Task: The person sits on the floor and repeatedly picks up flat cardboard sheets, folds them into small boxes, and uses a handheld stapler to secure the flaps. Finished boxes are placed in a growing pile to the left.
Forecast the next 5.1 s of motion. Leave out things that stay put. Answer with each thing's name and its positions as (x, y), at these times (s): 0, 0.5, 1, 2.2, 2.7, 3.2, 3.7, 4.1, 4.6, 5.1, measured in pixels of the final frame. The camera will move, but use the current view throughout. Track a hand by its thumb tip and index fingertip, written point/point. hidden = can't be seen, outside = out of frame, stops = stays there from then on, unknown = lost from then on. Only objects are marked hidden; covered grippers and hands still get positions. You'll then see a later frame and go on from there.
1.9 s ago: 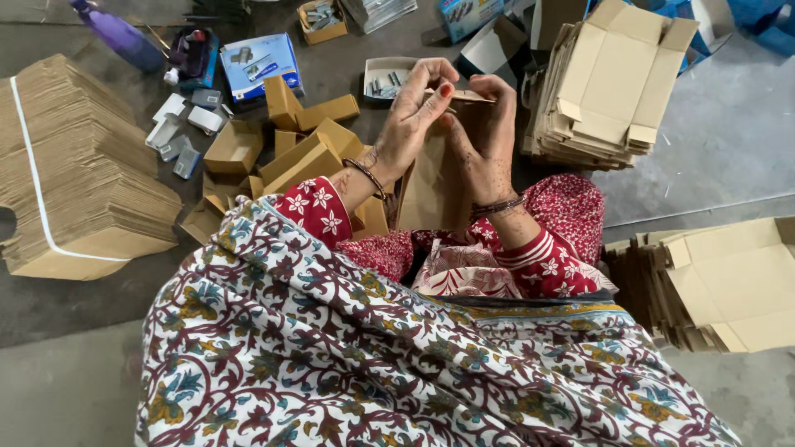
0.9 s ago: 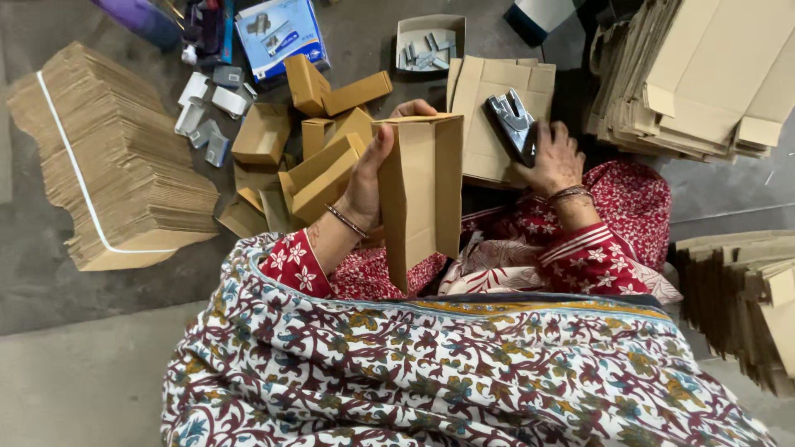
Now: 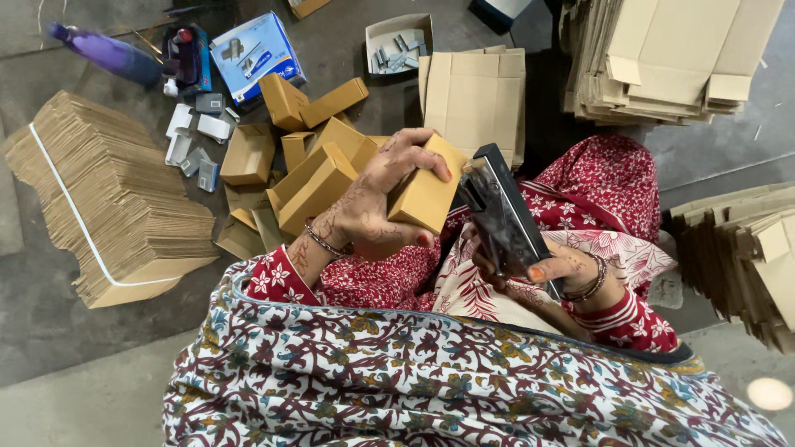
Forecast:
black and chrome plier stapler: (503, 217) (479, 223) (469, 267) hidden (431, 149) (431, 149) (431, 149) (431, 149) (478, 119) (508, 222)
brown cardboard box blank: (420, 192) (417, 207) (409, 210) (459, 145) (445, 229) (432, 204) (407, 225) (417, 230) (358, 254) (385, 230)
left hand: (431, 249)/(443, 174) (438, 259)/(451, 190) (441, 257)/(452, 187) (437, 210)/(391, 75) (437, 188)/(477, 149) (416, 160)/(449, 130) (431, 160)/(432, 120) (425, 139)/(460, 150) (371, 143)/(418, 122) (410, 229)/(434, 168)
right hand: (537, 277)/(475, 239) (481, 280)/(469, 264) (503, 323)/(470, 290) (525, 102)/(503, 93) (503, 177)/(493, 167) (533, 172)/(508, 135) (452, 186)/(471, 165) (462, 147)/(472, 140) (477, 150)/(508, 90) (555, 261)/(487, 222)

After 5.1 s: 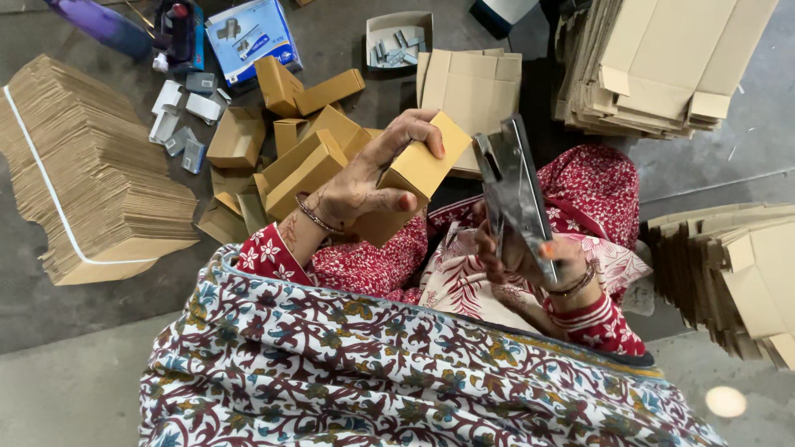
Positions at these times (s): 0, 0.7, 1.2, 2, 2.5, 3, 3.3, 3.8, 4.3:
black and chrome plier stapler: (515, 196) (508, 216) (487, 216) (480, 248) (523, 115) (543, 97) (547, 94) (547, 86) (532, 98)
brown cardboard box blank: (416, 174) (427, 182) (430, 189) (434, 189) (266, 157) (277, 184) stops
brown cardboard box blank: (472, 102) (472, 102) (472, 102) (472, 102) (472, 102) (472, 102) (490, 89) (503, 63) (489, 11)
left hand: (412, 208)/(437, 153) (436, 229)/(453, 168) (438, 240)/(457, 181) (448, 239)/(466, 185) (333, 163)/(304, 127) (456, 127)/(445, 102) (471, 129)/(465, 89) (486, 110)/(493, 73) (455, 18)/outside
right hand: (545, 252)/(481, 214) (533, 273)/(470, 220) (495, 269)/(465, 241) (470, 300)/(464, 283) (498, 151)/(500, 129) (514, 119)/(509, 115) (524, 122)/(515, 117) (529, 113)/(524, 116) (509, 125)/(534, 61)

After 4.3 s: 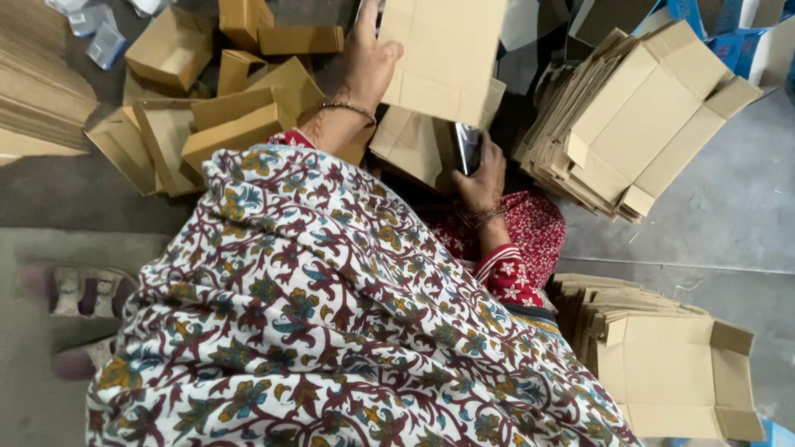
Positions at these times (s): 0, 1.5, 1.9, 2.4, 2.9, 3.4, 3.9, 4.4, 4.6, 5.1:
black and chrome plier stapler: (466, 147) hidden (463, 183) (486, 152) (498, 198) (488, 202) (475, 225) (464, 233) (472, 224) (464, 128)
brown cardboard box blank: (441, 43) (446, 155) (438, 140) (451, 109) (460, 143) (456, 151) (443, 163) (438, 172) (440, 154) (450, 1)
left hand: (413, 30)/outside (445, 86)/(469, 72) (421, 68)/(457, 76) (431, 122)/(458, 81) (450, 170)/(478, 123) (453, 188)/(481, 139) (451, 186)/(475, 146) (449, 201)/(475, 159) (457, 168)/(481, 118) (376, 22)/outside
right hand: (441, 160)/(483, 106) (481, 103)/(483, 103) (458, 121)/(481, 93) (485, 175)/(459, 151) (503, 262)/(456, 215) (479, 256)/(457, 219) (473, 284)/(449, 232) (445, 284)/(438, 261) (459, 261)/(446, 215) (470, 119)/(473, 96)

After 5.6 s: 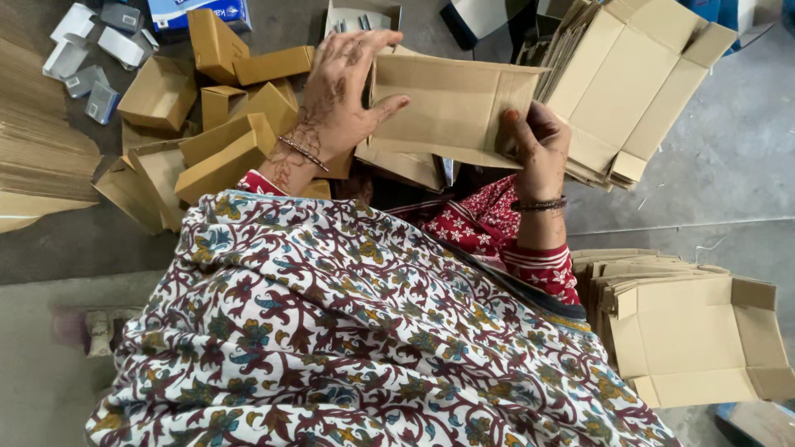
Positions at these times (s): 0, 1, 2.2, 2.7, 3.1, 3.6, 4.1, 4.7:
black and chrome plier stapler: (447, 170) hidden (451, 112) (477, 164) (468, 196) (463, 193) (454, 199) (451, 233)
brown cardboard box blank: (450, 109) (439, 146) (404, 133) (403, 126) (415, 140) (419, 147) (419, 150) (418, 163)
left hand: (411, 103)/(399, 25) (423, 118)/(452, 87) (367, 61)/(410, 69) (391, 146)/(413, 100) (403, 177)/(424, 123) (409, 201)/(431, 143) (411, 195)/(429, 138) (407, 211)/(433, 151)
right hand: (510, 109)/(507, 101) (503, 150)/(500, 128) (417, 152)/(450, 98) (496, 194)/(446, 159) (487, 258)/(443, 214) (469, 245)/(435, 215) (455, 260)/(425, 223) (464, 296)/(445, 250)

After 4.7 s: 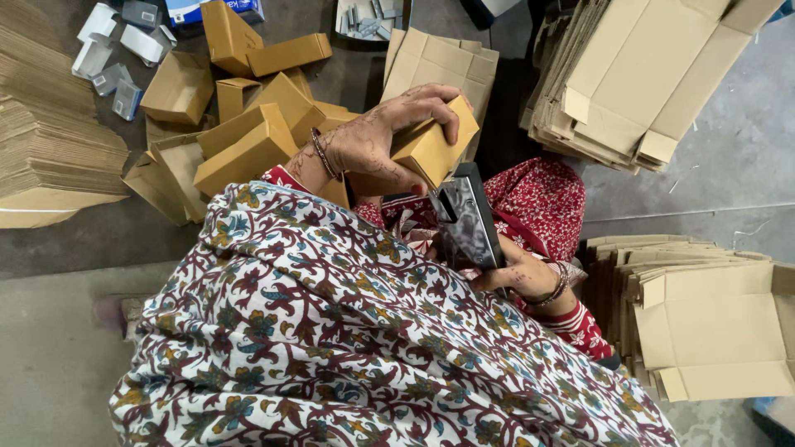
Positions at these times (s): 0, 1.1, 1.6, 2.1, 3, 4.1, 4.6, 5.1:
black and chrome plier stapler: (468, 221) (465, 223) (453, 213) (487, 119) (478, 119) hidden hidden hidden
brown cardboard box blank: (429, 149) (429, 154) (422, 144) (231, 105) (193, 99) stops
brown cardboard box blank: (442, 72) (442, 72) (442, 72) (442, 72) (410, 73) (414, 117) (400, 116) (403, 126)
left hand: (421, 199)/(447, 136) (423, 205)/(453, 150) (426, 179)/(443, 123) (290, 118)/(250, 72) (399, 76)/(400, 11) (396, 73)/(408, 33) (425, 59)/(433, 20) (418, 80)/(456, 73)
right hand: (482, 285)/(462, 238) (471, 282)/(454, 251) (434, 263)/(423, 227) (452, 140)/(464, 109) (444, 139)/(462, 100) (489, 90)/(493, 64) (430, 98)/(453, 63) (448, 85)/(452, 75)

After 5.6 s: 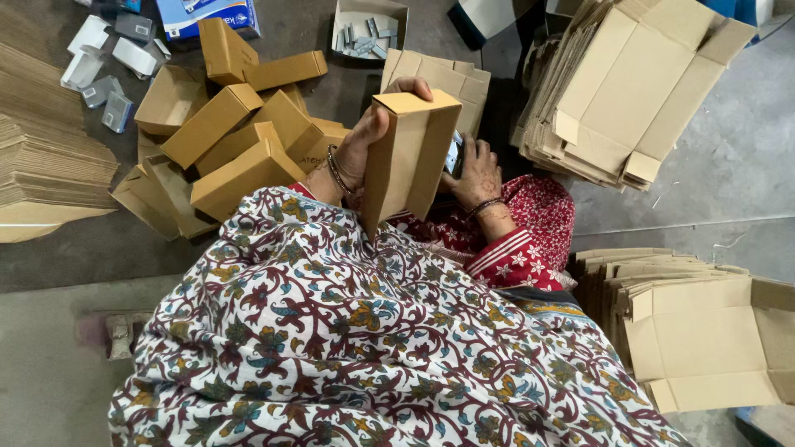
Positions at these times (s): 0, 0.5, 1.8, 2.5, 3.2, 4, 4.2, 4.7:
black and chrome plier stapler: (455, 151) (492, 193) (481, 202) (480, 210) (467, 214) (456, 232) (464, 155) (460, 171)
brown cardboard box blank: (410, 159) (416, 161) (431, 173) (434, 179) (430, 182) (433, 177) (423, 117) (459, 121)
left hand: (383, 118)/(427, 99) (402, 175)/(429, 129) (422, 217)/(445, 156) (424, 221)/(450, 167) (422, 221)/(450, 171) (433, 209)/(453, 153) (436, 165)/(425, 79) (418, 167)/(403, 52)
right hand: (434, 169)/(463, 119) (506, 243)/(458, 202) (492, 265)/(457, 216) (486, 249)/(453, 217) (451, 263)/(441, 239) (446, 273)/(433, 240) (441, 197)/(457, 146) (507, 112)/(482, 103)

